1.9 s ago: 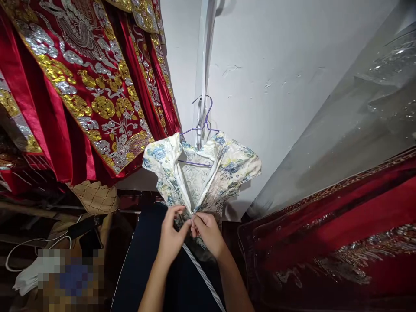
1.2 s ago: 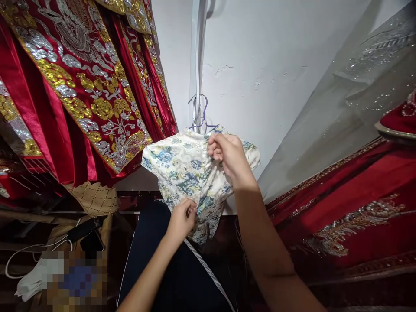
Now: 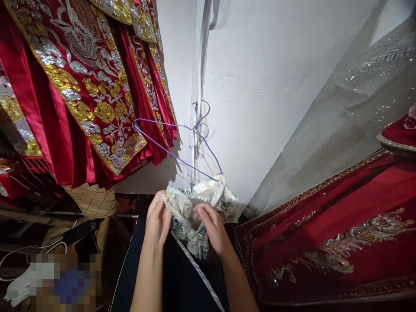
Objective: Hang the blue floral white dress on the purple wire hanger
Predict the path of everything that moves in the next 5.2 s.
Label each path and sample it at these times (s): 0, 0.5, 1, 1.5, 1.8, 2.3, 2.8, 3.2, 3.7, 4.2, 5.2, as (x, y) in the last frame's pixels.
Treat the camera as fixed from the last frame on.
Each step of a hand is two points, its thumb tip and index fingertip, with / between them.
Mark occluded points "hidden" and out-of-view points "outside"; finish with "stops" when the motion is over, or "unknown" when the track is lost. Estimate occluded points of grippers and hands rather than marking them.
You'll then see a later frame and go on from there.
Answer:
blue floral white dress: (198, 212) (193, 236) (195, 211) (195, 194) (199, 193) (212, 187) (232, 202) (180, 224) (197, 190) (195, 179) (200, 189)
purple wire hanger: (185, 143) (185, 143) (185, 143) (214, 148) (213, 149) (204, 134) (220, 127) (187, 186) (183, 138) (184, 121) (190, 142)
left hand: (168, 199)/(172, 200) (197, 214)/(199, 195) (182, 208)/(178, 213) (159, 171)/(161, 172) (168, 151)/(181, 145) (166, 139)/(165, 137) (180, 136)/(181, 130) (165, 194)/(185, 184) (160, 158)/(153, 138) (180, 169)/(172, 163) (181, 182)/(175, 186)
right hand: (199, 211)/(195, 218) (194, 226)/(187, 212) (200, 167)/(195, 160) (226, 177)/(222, 175) (226, 180)/(225, 158) unknown

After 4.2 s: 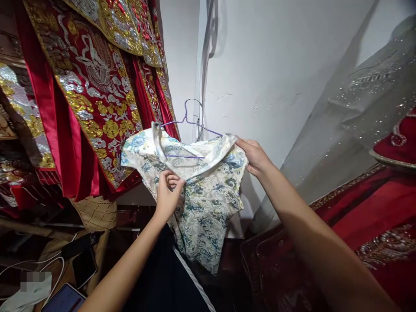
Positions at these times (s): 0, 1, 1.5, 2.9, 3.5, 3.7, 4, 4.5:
blue floral white dress: (197, 191) (202, 200) (185, 191) (192, 191) (197, 192) (194, 187) (202, 191) (197, 213)
purple wire hanger: (187, 137) (192, 156) (196, 147) stops
left hand: (182, 181)/(175, 175) (183, 193)/(177, 197) (188, 226)/(179, 232) (198, 236)/(198, 239) (193, 158)/(195, 158) (152, 154)/(155, 156) (161, 191)/(158, 192) (184, 191)/(186, 191)
right hand: (233, 138)/(231, 144) (245, 167)/(243, 165) unknown

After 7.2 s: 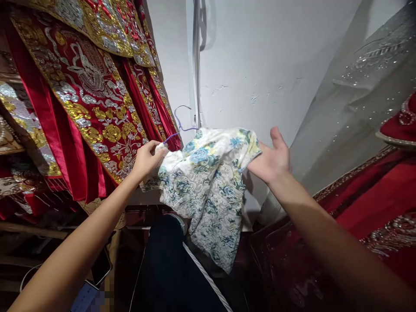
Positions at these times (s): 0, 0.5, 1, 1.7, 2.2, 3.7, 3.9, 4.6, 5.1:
blue floral white dress: (208, 186) (196, 250) (196, 193) (190, 195) (192, 197) (198, 196) (198, 196) (200, 197) (203, 201)
purple wire hanger: (182, 134) (180, 194) (212, 147) (202, 153) stops
left hand: (166, 150)/(165, 148) (202, 182)/(202, 169) unknown
right hand: (272, 130)/(237, 139) (194, 202)/(198, 168) (232, 172)/(243, 146) (221, 217)/(216, 220) (209, 221)/(207, 233) (216, 212)/(221, 225) (214, 208)/(219, 219) (205, 155)/(213, 160) (207, 160)/(211, 165)

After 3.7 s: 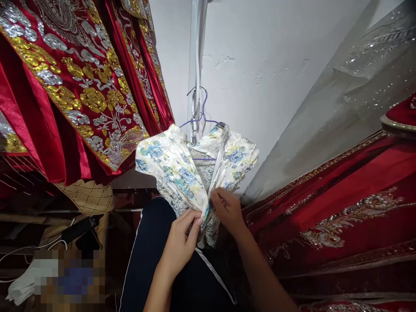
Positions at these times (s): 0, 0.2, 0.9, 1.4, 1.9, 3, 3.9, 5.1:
blue floral white dress: (195, 178) (195, 178) (198, 179) (202, 182) (204, 175) (196, 216) (190, 194) (208, 179)
left hand: (201, 221)/(205, 226) (199, 223)/(203, 229) (199, 226)/(200, 236) (195, 165)/(197, 155) (195, 132)/(196, 135) (199, 191)/(203, 196) (163, 193)/(166, 203) (157, 129)/(160, 128)
right hand: (212, 193)/(217, 205) (210, 189)/(215, 199) (205, 135)/(212, 141) (208, 139)/(212, 145) (200, 150)/(204, 157) (207, 200)/(198, 204) (206, 150)/(199, 147) (257, 142)/(259, 140)

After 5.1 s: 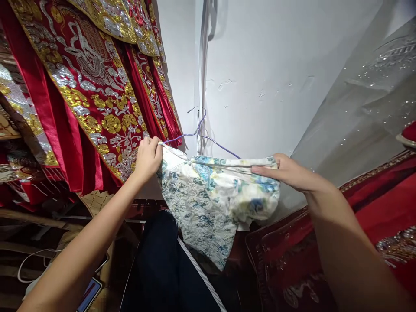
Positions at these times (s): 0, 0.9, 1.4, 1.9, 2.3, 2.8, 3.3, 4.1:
blue floral white dress: (209, 195) (225, 191) (217, 186) (168, 242) (185, 214) (190, 188) (197, 192) (186, 183)
purple wire hanger: (198, 146) (209, 130) (221, 119) (173, 187) (166, 174) (182, 136) (194, 147) (194, 148)
left hand: (163, 145)/(165, 145) (181, 134)/(185, 124) (184, 145)/(185, 133) (169, 195)/(177, 192) (148, 164)/(150, 151) (176, 182)/(168, 174) (191, 183)/(188, 184) (186, 215)/(186, 213)

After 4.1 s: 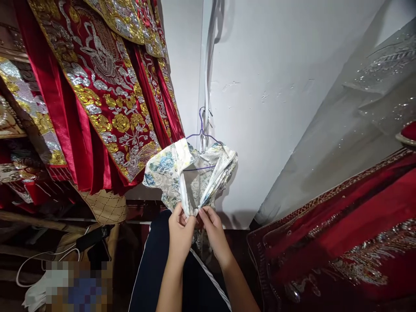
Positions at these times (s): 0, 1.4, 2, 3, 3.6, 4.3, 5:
blue floral white dress: (194, 182) (203, 187) (204, 187) (193, 181) (213, 202) (207, 207) (196, 195)
purple wire hanger: (202, 147) (202, 147) (202, 147) (202, 147) (202, 147) (202, 147) (212, 152)
left hand: (195, 214)/(195, 212) (198, 221)/(198, 223) (211, 224)/(210, 229) (150, 166)/(152, 169) (183, 193)/(182, 193) (196, 214)/(192, 215) (167, 162)/(169, 160)
right hand: (200, 208)/(199, 216) (197, 219)/(195, 231) (218, 141)/(215, 150) (201, 190)/(203, 201) (211, 198)/(219, 212) (216, 172)/(211, 162) (221, 179)/(209, 176)

